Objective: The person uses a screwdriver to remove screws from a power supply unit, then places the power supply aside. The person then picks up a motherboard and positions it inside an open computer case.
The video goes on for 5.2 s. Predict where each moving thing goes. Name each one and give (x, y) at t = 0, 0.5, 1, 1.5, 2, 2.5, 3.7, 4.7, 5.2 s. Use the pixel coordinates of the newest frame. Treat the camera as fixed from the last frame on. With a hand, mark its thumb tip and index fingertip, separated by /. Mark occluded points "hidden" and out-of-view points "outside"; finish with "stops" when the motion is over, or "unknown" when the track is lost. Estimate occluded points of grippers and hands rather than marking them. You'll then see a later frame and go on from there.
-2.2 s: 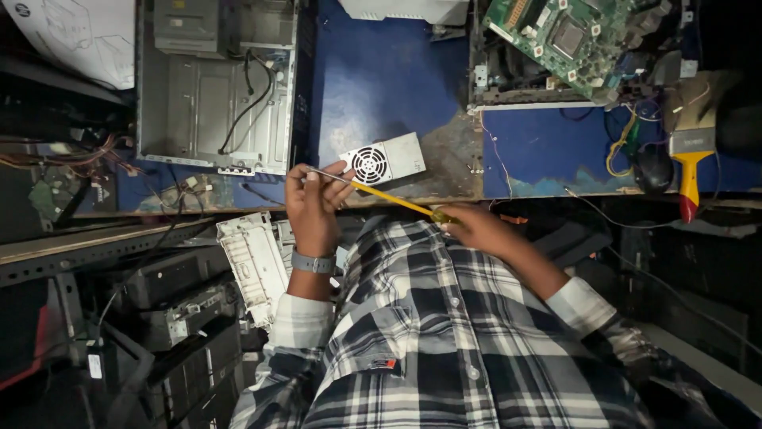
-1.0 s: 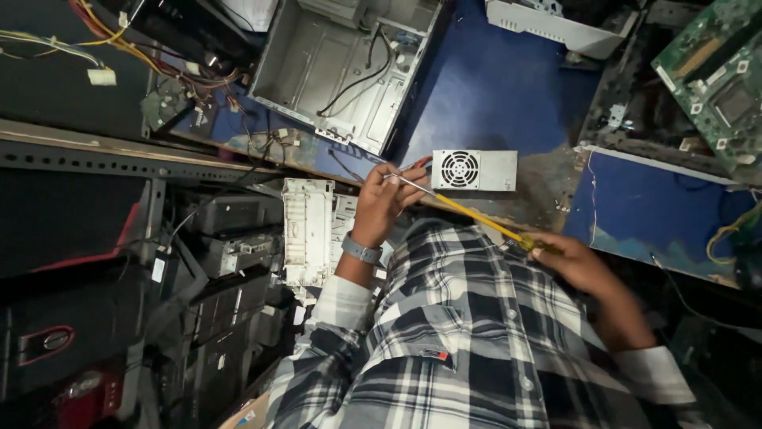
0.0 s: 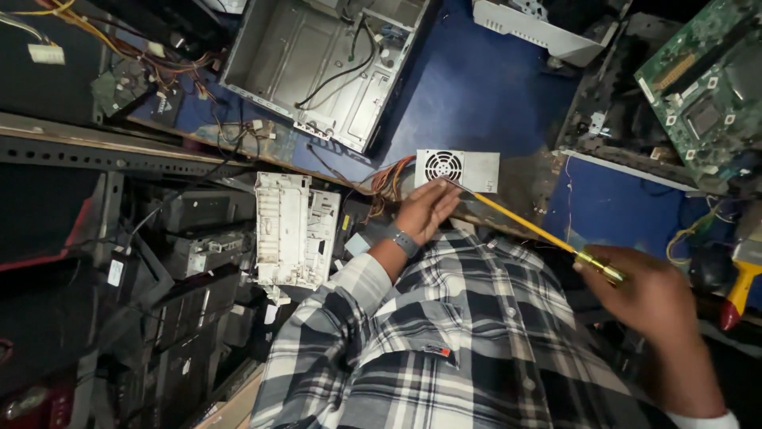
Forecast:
yellow screwdriver: (536, 229) (527, 235) (513, 230) (493, 216) (483, 207) (475, 195) (472, 197) (441, 182) (454, 186)
left hand: (441, 184)/(448, 177) (454, 200)/(463, 188) (448, 198)/(458, 188) (412, 193)/(405, 145) (417, 190)/(413, 144) (417, 193)/(415, 142) (419, 162)/(422, 141) (407, 168)/(406, 138) (408, 163)/(410, 146)
right hand: (582, 268)/(593, 249) (567, 275)/(575, 256) (548, 267)/(559, 253) (548, 252)/(553, 249) (542, 234)/(538, 228) (514, 213)/(518, 212) (507, 211)/(512, 210) (472, 204)/(475, 199) (488, 204)/(491, 191)

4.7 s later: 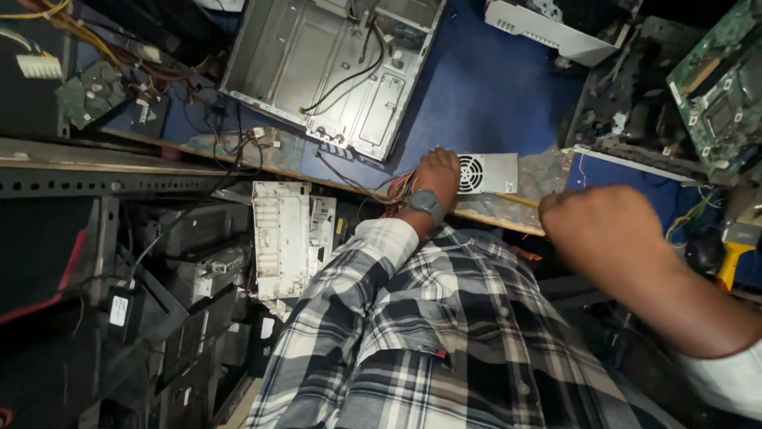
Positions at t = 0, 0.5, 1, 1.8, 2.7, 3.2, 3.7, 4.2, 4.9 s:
yellow screwdriver: (526, 201) (539, 205) (536, 207) (535, 210) (537, 215) (538, 216) (538, 219) (532, 217) (537, 212)
left hand: (449, 178)/(447, 147) (447, 172)/(449, 155) (454, 202)/(451, 152) (451, 201)/(450, 154) (455, 202)/(452, 152) (455, 201)/(450, 152) (458, 201)/(451, 153) (500, 212)/(517, 183) (492, 196)/(509, 172)
right hand: (566, 225)/(566, 219) (582, 223)/(582, 210) (566, 231)/(574, 229) (573, 236)/(585, 236) (574, 243)/(583, 245) (573, 235)/(585, 243) (582, 241)/(581, 234) (573, 238)/(556, 220) (580, 223)/(574, 235)

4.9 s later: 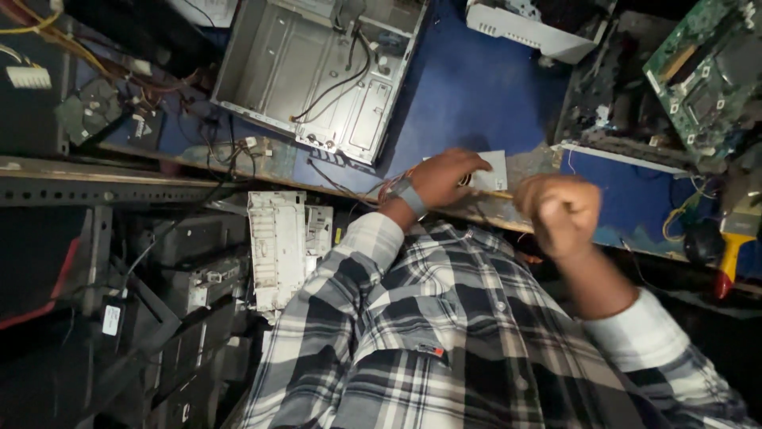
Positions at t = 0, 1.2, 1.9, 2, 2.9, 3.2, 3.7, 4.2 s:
left hand: (473, 191)/(488, 165) (443, 199)/(439, 154) stops
right hand: (546, 202)/(545, 217) (568, 223)/(545, 194) (544, 220)/(569, 199) (549, 219)/(563, 202) (569, 229)/(545, 205) (560, 214)/(532, 191) (558, 176)/(584, 187) (566, 217)/(552, 200)

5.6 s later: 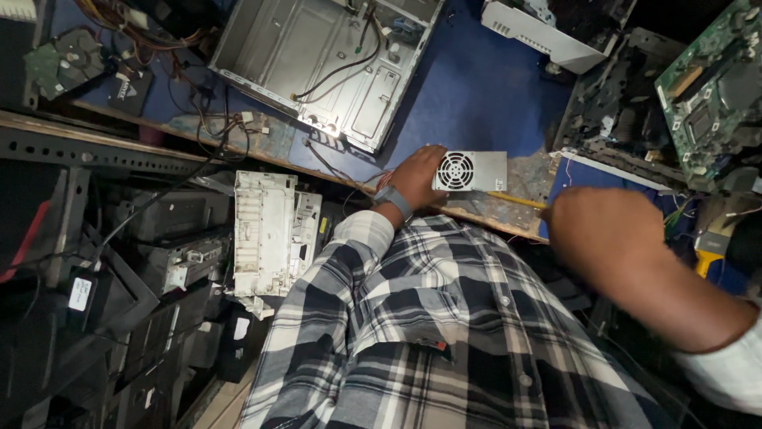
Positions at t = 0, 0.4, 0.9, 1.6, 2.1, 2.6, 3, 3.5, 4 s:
yellow screwdriver: (531, 204) (531, 207) (531, 202) (582, 188) (581, 189) (581, 190) (589, 200) (586, 197) (583, 193)
grey power supply unit with fan grille: (468, 170) (467, 171) (469, 171) (486, 166) (491, 163) (501, 163) (500, 165) (508, 166) (502, 164)
left hand: (445, 195)/(445, 148) (445, 196)/(445, 148) (447, 197)/(446, 148) (540, 195)/(550, 184) (518, 198)/(524, 193) (523, 194)/(540, 186) (522, 200)/(533, 190) (525, 202)/(537, 190) (521, 196)/(529, 191)
right hand: (558, 227)/(577, 224) (565, 226)/(575, 229) (557, 216)/(577, 223) (626, 153)/(621, 172) (570, 182)/(580, 210) (568, 199)/(589, 176) (564, 174)/(609, 188) (557, 187)/(593, 181) (575, 205)/(570, 177)

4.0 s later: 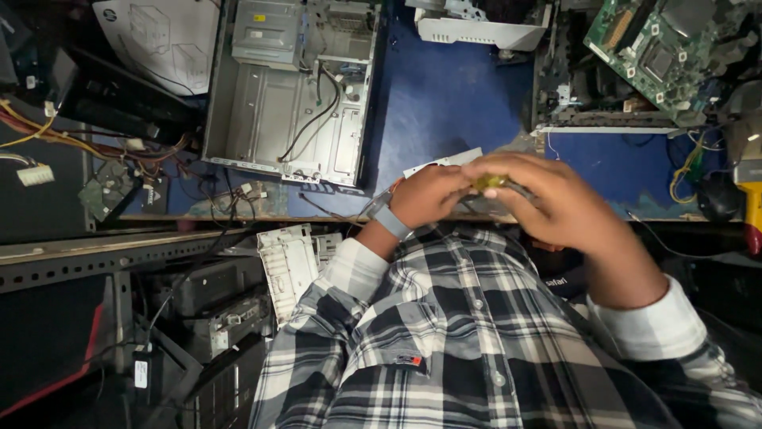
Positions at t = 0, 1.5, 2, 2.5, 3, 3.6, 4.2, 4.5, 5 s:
yellow screwdriver: (488, 184) hidden (494, 174) (478, 186) (473, 185) (467, 183) (446, 190) (460, 187) (454, 192)
left hand: (472, 193)/(479, 185) (475, 201)/(476, 197) (476, 197)/(479, 191) (477, 197)/(485, 182) (470, 197)/(475, 192) (432, 205)/(423, 160) stops
right hand: (486, 196)/(471, 172) (476, 204)/(515, 212) (470, 173)/(485, 192) (503, 154)/(490, 186) (469, 209)/(515, 211) (491, 156)/(490, 190) (474, 182)/(507, 218) (525, 146)/(492, 190) (473, 199)/(496, 209)

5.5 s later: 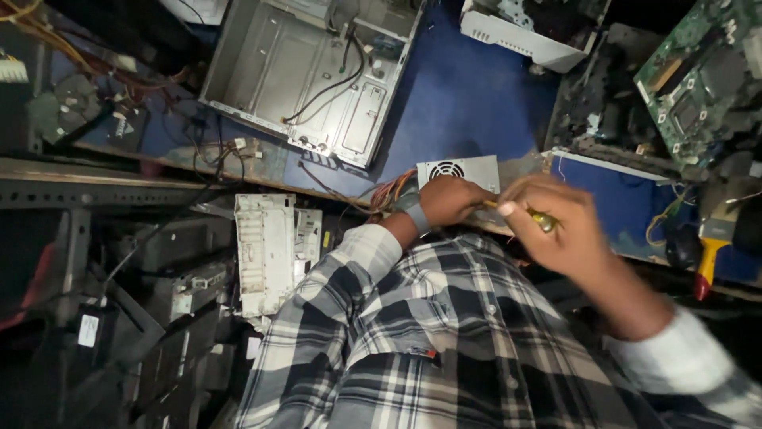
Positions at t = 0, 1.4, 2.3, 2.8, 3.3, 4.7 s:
yellow screwdriver: (500, 206) (514, 203) (515, 200) (519, 199) (546, 181) (544, 166)
left hand: (479, 204)/(501, 198) (427, 208)/(428, 162) (428, 205)/(428, 162) (431, 209)/(430, 162) (444, 207)/(434, 161) (443, 204)/(435, 158)
right hand: (502, 203)/(512, 218) (559, 222)/(565, 208) (557, 212)/(573, 200) (553, 212)/(590, 215) (596, 201)/(622, 204) (580, 180)/(607, 174)

